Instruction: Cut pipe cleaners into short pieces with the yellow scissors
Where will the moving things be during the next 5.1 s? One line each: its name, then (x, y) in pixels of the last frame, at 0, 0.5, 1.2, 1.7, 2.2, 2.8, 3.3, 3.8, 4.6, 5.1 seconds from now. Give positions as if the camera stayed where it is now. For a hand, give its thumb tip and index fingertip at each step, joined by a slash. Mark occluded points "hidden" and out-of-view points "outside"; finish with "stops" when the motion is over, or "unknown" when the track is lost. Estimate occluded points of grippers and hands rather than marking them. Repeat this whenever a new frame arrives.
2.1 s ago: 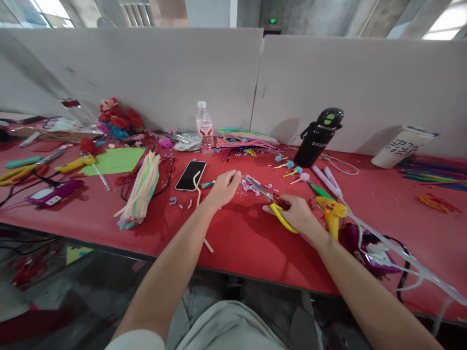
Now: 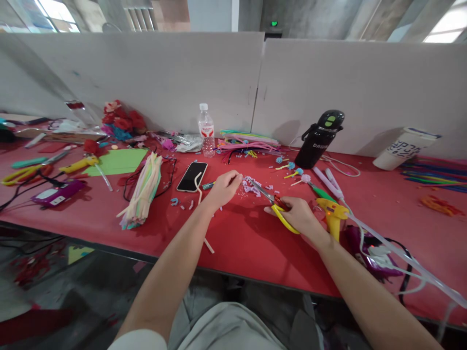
yellow-handled scissors: (274, 203) (273, 204) (274, 202) (274, 203) (274, 203) (276, 201) stops
left hand: (243, 176)/(239, 186) (242, 176)/(239, 186) (242, 175)/(239, 185) (242, 176)/(239, 186) (242, 176)/(239, 185) (237, 179)/(234, 188) (230, 188)/(227, 193) (247, 192)/(251, 190) (246, 188)/(246, 190) (244, 177)/(243, 179)
right hand: (267, 210)/(288, 213) (267, 211)/(286, 212) (267, 209)/(287, 213) (267, 211)/(286, 214) (267, 211)/(288, 213) (268, 207)/(289, 211) (272, 202)/(290, 208) stops

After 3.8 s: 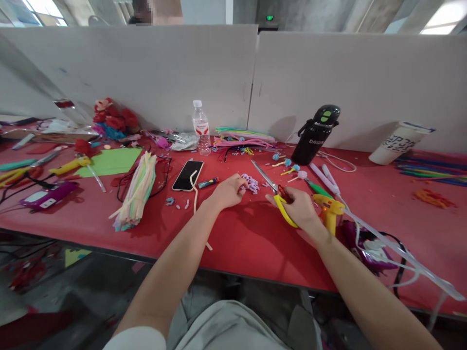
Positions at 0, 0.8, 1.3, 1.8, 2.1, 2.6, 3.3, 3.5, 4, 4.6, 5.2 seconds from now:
short pink pipe cleaner piece: hidden (242, 185) (238, 176) (237, 178) (242, 180) (240, 176) stops
left hand: (244, 190)/(248, 188) (243, 186)/(243, 188) (240, 175)/(239, 177) (236, 178)/(237, 176) (241, 183)/(242, 181) (240, 175)/(237, 182) stops
right hand: (270, 197)/(287, 203) (268, 199)/(288, 204) (268, 199)/(287, 204) (267, 201)/(286, 205) (267, 201)/(285, 205) (266, 205)/(283, 207) stops

